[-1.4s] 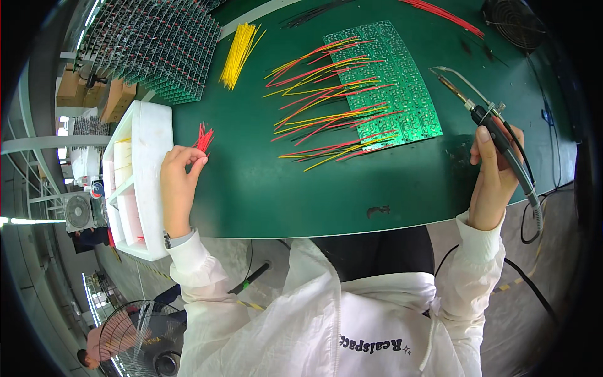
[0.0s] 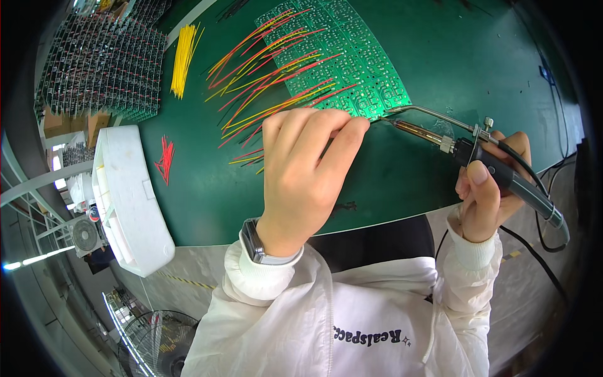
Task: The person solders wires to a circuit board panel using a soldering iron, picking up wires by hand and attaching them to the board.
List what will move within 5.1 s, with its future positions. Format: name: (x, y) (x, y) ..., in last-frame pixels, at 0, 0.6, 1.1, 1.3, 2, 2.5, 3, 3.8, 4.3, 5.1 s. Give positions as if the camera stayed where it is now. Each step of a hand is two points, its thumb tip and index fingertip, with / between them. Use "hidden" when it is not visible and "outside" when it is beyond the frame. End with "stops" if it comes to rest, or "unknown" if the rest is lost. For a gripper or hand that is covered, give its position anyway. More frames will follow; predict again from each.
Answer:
soldering iron with solder feeder: (476, 158) (474, 156) (471, 156) (470, 157) (468, 160) (492, 132) outside (456, 10) (458, 12) outside
left hand: (351, 139)/(358, 122) (350, 139)/(365, 125) (352, 142)/(365, 127) (353, 142)/(364, 125) (350, 139)/(367, 126) (357, 152)/(371, 135) (312, 112)/(309, 93) outside (301, 15)/(298, 7) (320, 31)/(317, 25)
right hand: (468, 153)/(485, 155) (467, 157)/(482, 155) (458, 159)/(479, 157) (457, 160)/(478, 157) (455, 161)/(484, 160) (492, 124)/(499, 135) outside outside/(446, 5) outside/(448, 7) outside

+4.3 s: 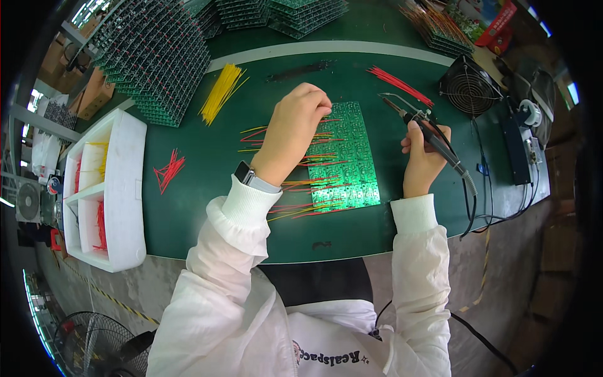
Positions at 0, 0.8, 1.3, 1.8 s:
soldering iron with solder feeder: (426, 131) (423, 110) (409, 124) (407, 124)
left hand: (329, 108)/(329, 101) (335, 124)/(336, 119) stops
right hand: (409, 120)/(420, 127) (416, 104)/(421, 109) (406, 120)/(414, 122) (403, 120)/(411, 122)

